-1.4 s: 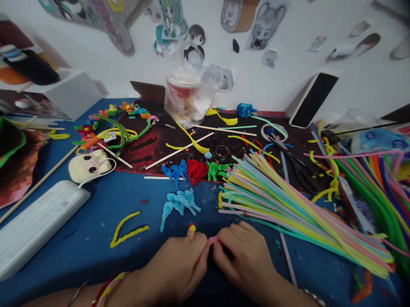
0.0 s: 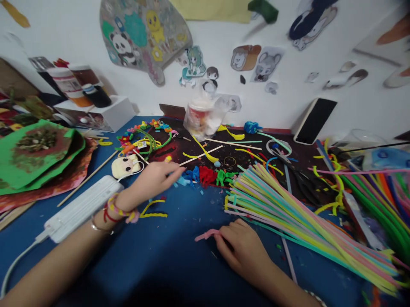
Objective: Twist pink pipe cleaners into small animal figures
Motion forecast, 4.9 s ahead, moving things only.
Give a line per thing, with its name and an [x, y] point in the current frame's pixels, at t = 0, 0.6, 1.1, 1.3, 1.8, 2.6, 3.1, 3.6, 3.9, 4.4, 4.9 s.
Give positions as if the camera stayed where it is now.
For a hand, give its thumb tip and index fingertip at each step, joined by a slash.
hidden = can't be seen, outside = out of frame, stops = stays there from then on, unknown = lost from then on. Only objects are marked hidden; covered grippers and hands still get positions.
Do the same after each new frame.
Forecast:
small twisted pink pipe cleaner figure: [209, 234] [210, 239] [212, 238] [219, 234] [218, 229] [219, 231] [215, 248] [218, 240] [218, 246] [217, 249] [222, 266]
bunch of light blue pipe cleaner figures: [182, 180] [176, 177] [169, 175] [165, 174] stops
bunch of red pipe cleaner figures: [208, 177] [208, 177] [208, 177] [208, 177] [208, 177] [208, 177] [214, 176] [210, 174] [209, 171] [201, 163] [254, 207]
left hand: [184, 172]/[174, 181] [178, 171]/[174, 172] [185, 178]/[188, 181] [214, 237]/[211, 239] [209, 231]/[207, 237] [211, 232]/[203, 247] [219, 181]/[214, 169] [215, 175]/[212, 174] [217, 170]/[211, 169] [213, 165]/[207, 164] [257, 228]/[265, 222]
right hand: [219, 235]/[221, 246] [219, 237]/[222, 248] [221, 236]/[224, 248] [223, 235]/[226, 248] [224, 233]/[225, 243] [225, 234]/[228, 244] [221, 244]/[223, 249] [219, 241]/[226, 240] [220, 244]/[226, 245] [219, 248]/[224, 246] [268, 198]/[242, 198]

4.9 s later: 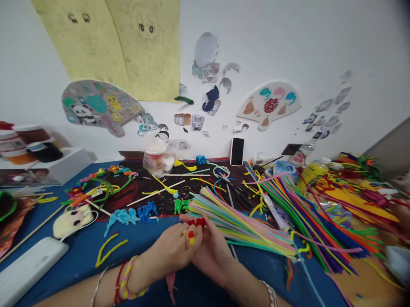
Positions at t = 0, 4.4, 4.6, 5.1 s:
small twisted pink pipe cleaner figure: [170, 282] [181, 295] [174, 280] [164, 266]
left hand: [196, 238]/[203, 232] [171, 295]/[189, 273] [180, 289]/[188, 267] [168, 265]/[165, 271]
right hand: [203, 213]/[184, 218] [355, 250]/[347, 259] [260, 271]/[252, 287] [199, 272]/[191, 282]

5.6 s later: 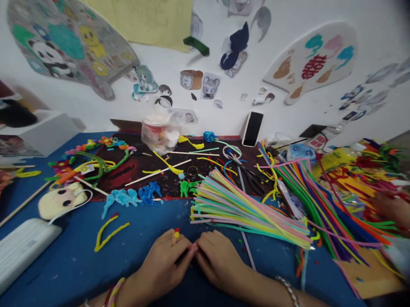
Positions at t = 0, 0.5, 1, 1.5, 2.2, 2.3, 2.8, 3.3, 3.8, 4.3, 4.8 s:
small twisted pink pipe cleaner figure: [195, 246] [195, 245] [199, 256] [197, 269] [197, 266] [197, 267] [197, 266] [196, 265] [197, 262] [197, 255] [197, 255]
long pink pipe cleaner: hidden hidden hidden [245, 199] [246, 195] [245, 194] [240, 199] [235, 210] [232, 212] [225, 219] [228, 223]
left hand: [190, 248]/[189, 257] [189, 244]/[188, 253] [192, 251]/[191, 259] [194, 259]/[192, 264] [192, 259]/[189, 261] [192, 259]/[189, 262] [192, 259]/[188, 261] [193, 258]/[188, 260] [192, 254]/[191, 256] [187, 240]/[205, 223] [186, 237]/[205, 224]
right hand: [196, 253]/[197, 255] [200, 249]/[202, 253] [212, 238]/[213, 245] [240, 197]/[238, 196] [246, 196]/[243, 197] [246, 197]/[242, 195] [240, 201]/[235, 200] [236, 211]/[230, 210] [237, 213]/[225, 203] [232, 216]/[221, 205] [233, 218]/[223, 201]

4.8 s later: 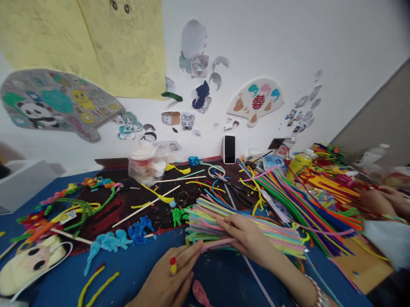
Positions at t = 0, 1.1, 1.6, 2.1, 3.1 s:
long pink pipe cleaner: [224, 241] [199, 219] [191, 225] [196, 213] [182, 253]
left hand: [186, 269]/[203, 248] [170, 238]/[169, 217] [171, 239]/[167, 217] unknown
right hand: [229, 236]/[216, 220] [222, 249]/[221, 247] [214, 264]/[217, 257] [211, 255]/[210, 249] [213, 287]/[207, 279]

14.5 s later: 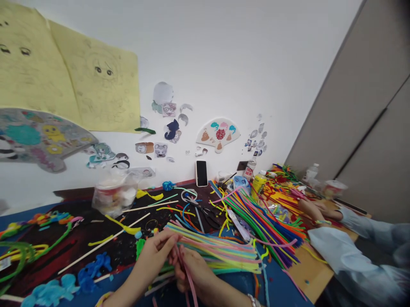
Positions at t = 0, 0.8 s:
long pink pipe cleaner: [183, 261] [174, 250]
left hand: [182, 236]/[183, 243] [176, 232]/[174, 244]
right hand: [182, 242]/[173, 261] [194, 233]/[184, 246]

